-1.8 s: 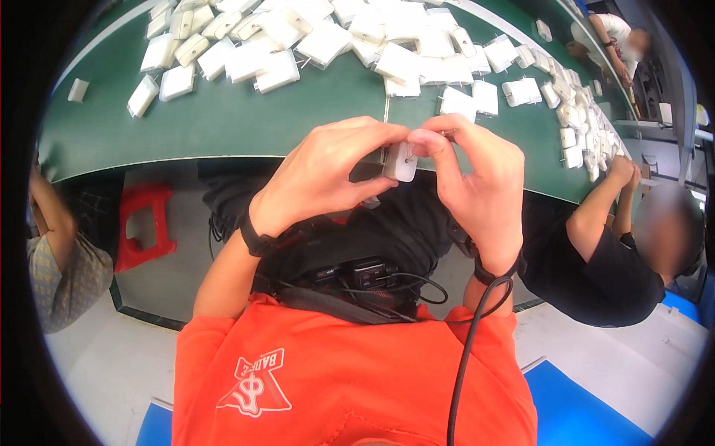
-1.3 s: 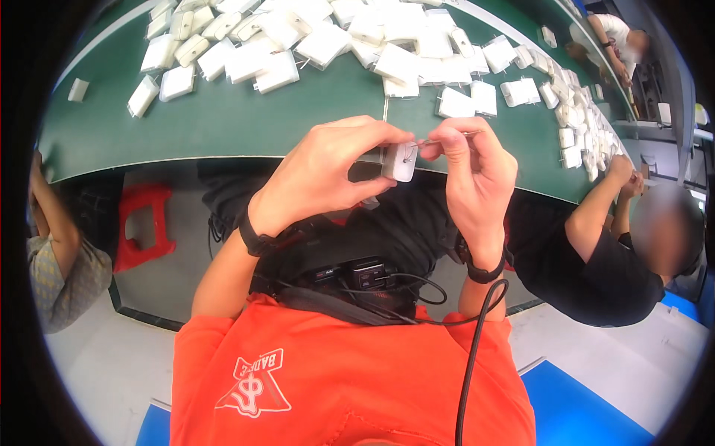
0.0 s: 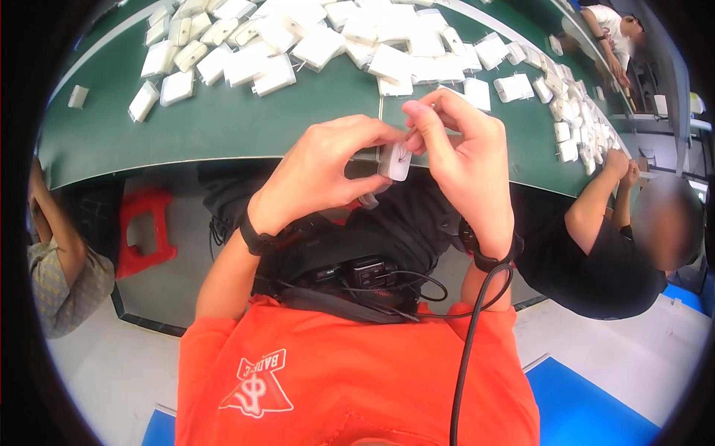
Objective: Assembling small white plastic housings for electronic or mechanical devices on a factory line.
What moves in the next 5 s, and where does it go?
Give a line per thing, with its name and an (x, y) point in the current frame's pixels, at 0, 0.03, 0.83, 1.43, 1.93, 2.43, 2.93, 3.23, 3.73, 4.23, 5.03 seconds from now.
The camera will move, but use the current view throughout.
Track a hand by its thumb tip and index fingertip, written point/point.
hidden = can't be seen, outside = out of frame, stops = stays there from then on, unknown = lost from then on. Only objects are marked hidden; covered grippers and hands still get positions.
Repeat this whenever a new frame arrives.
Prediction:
thin metal pick tool: (417, 126) (418, 126) (430, 139) (414, 116) (455, 132) (454, 143) (452, 154) (442, 155) stops
right hand: (411, 111)/(409, 117) (419, 110)/(415, 116) (426, 130)/(424, 131) (397, 114)/(412, 120) (461, 100)/(451, 117) (426, 156)/(421, 148) (435, 150)/(430, 142) (431, 151)/(425, 144) (438, 148)/(427, 145) (439, 152)/(426, 145) (424, 148)/(421, 151)

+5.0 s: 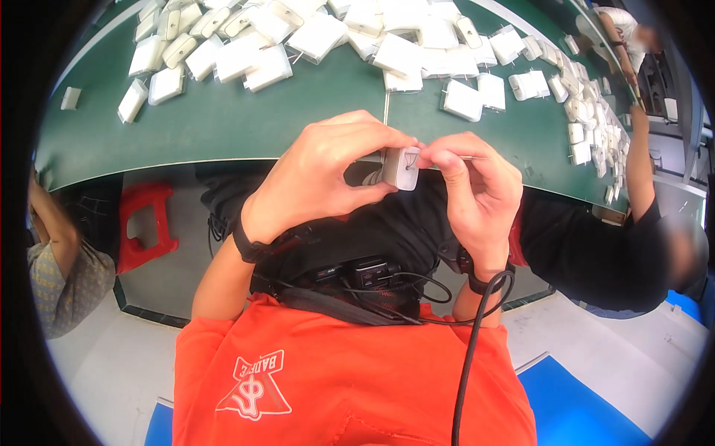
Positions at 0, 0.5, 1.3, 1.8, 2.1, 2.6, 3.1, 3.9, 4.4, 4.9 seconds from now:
white plastic charger housing: (402, 167) (401, 166) (482, 47) hidden hidden hidden (570, 12) stops
white plastic charger housing: hidden hidden hidden hidden outside outside (414, 154) (396, 141) stops
left hand: (379, 179)/(405, 144) (382, 179)/(406, 141) (386, 177)/(387, 98) (366, 152)/(365, 125) (370, 150)/(370, 126) (365, 153)/(364, 129) (401, 180)/(414, 149) (390, 166)/(402, 114) stops
right hand: (432, 149)/(428, 152) (450, 144)/(441, 145) (453, 87)/(462, 60) outside outside outside (415, 169)/(406, 142) (419, 136)/(415, 119) (407, 126)/(406, 121) (410, 126)/(410, 112)

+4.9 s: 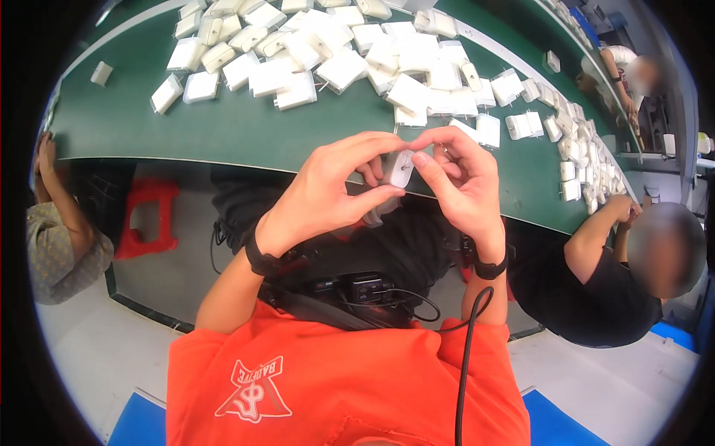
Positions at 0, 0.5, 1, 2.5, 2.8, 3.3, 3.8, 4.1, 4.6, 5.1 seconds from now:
thin metal pick tool: hidden hidden hidden (438, 162) (435, 161) (434, 158) (437, 152) (432, 147) (429, 147) (438, 152)
right hand: (413, 157)/(414, 145) (411, 154)/(414, 142) (413, 161)/(419, 146) (445, 153)/(442, 150) (440, 152)/(438, 149) (436, 149)/(435, 143) (423, 148)/(429, 146) (422, 145)/(425, 142) (416, 144)/(417, 137) (427, 142)/(425, 141)

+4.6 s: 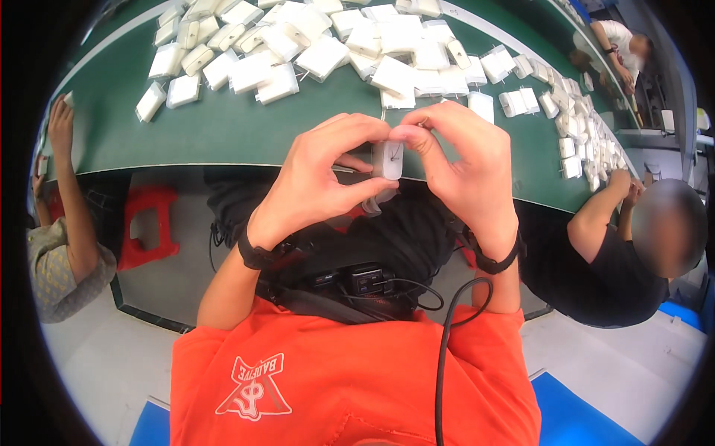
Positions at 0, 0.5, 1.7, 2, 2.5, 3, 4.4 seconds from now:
thin metal pick tool: (418, 128) (428, 133) hidden hidden hidden hidden (434, 145)
left hand: (383, 180)/(397, 129) (383, 179)/(401, 133) (382, 189)/(384, 133) (382, 189)/(384, 133) (385, 188)/(388, 134) (386, 189)/(401, 144) (385, 191)/(397, 144)
right hand: (404, 127)/(404, 119) (416, 123)/(414, 122) (407, 158)/(397, 144) (412, 160)/(397, 146) (408, 159)/(406, 147) (435, 136)/(425, 133) (434, 135)/(425, 140)

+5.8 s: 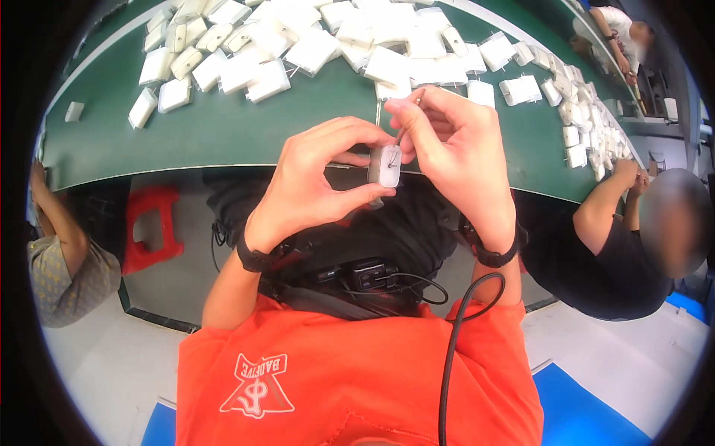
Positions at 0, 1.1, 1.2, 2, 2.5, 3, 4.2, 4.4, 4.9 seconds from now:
white plastic charger housing: (385, 165) (384, 159) (383, 160) (381, 160) (386, 164) (373, 148) outside stops
white plastic charger housing: hidden hidden hidden hidden hidden hidden outside (481, 41) (388, 149)
thin metal pick tool: (408, 118) (425, 139) (424, 139) (426, 142) (407, 111) hidden hidden hidden hidden
left hand: (382, 186)/(391, 139) (387, 182)/(394, 136) (387, 181)/(394, 137) (384, 182)/(392, 135) (387, 181)/(390, 135) (377, 177)/(385, 126) (373, 165)/(372, 134) (386, 170)/(377, 113) (385, 165)/(389, 117)
right hand: (400, 113)/(396, 118) (420, 128)/(419, 131) (421, 129)/(418, 131) (409, 136)/(411, 136) (403, 92)/(400, 109) (399, 154)/(385, 120) outside/(500, 7) (500, 50)/(488, 74) (392, 171)/(386, 158)

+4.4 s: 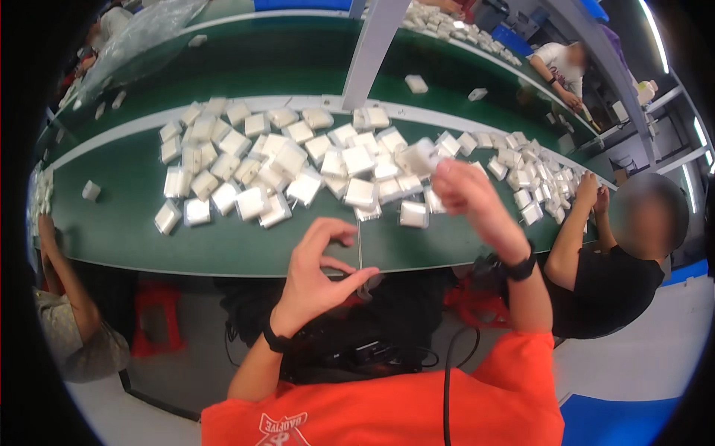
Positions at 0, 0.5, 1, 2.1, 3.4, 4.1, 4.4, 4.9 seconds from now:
white plastic charger housing: (422, 157) (368, 255) (370, 257) stops
left hand: (369, 271)/(357, 230) (368, 267)/(365, 233) (372, 275)/(369, 238) stops
right hand: (436, 162)/(432, 181) (374, 271)/(369, 261) (386, 254)/(384, 243) (386, 248)/(384, 238) (388, 251)/(389, 242) (386, 252)/(390, 244) (383, 247)/(387, 238) (386, 245)/(386, 234)

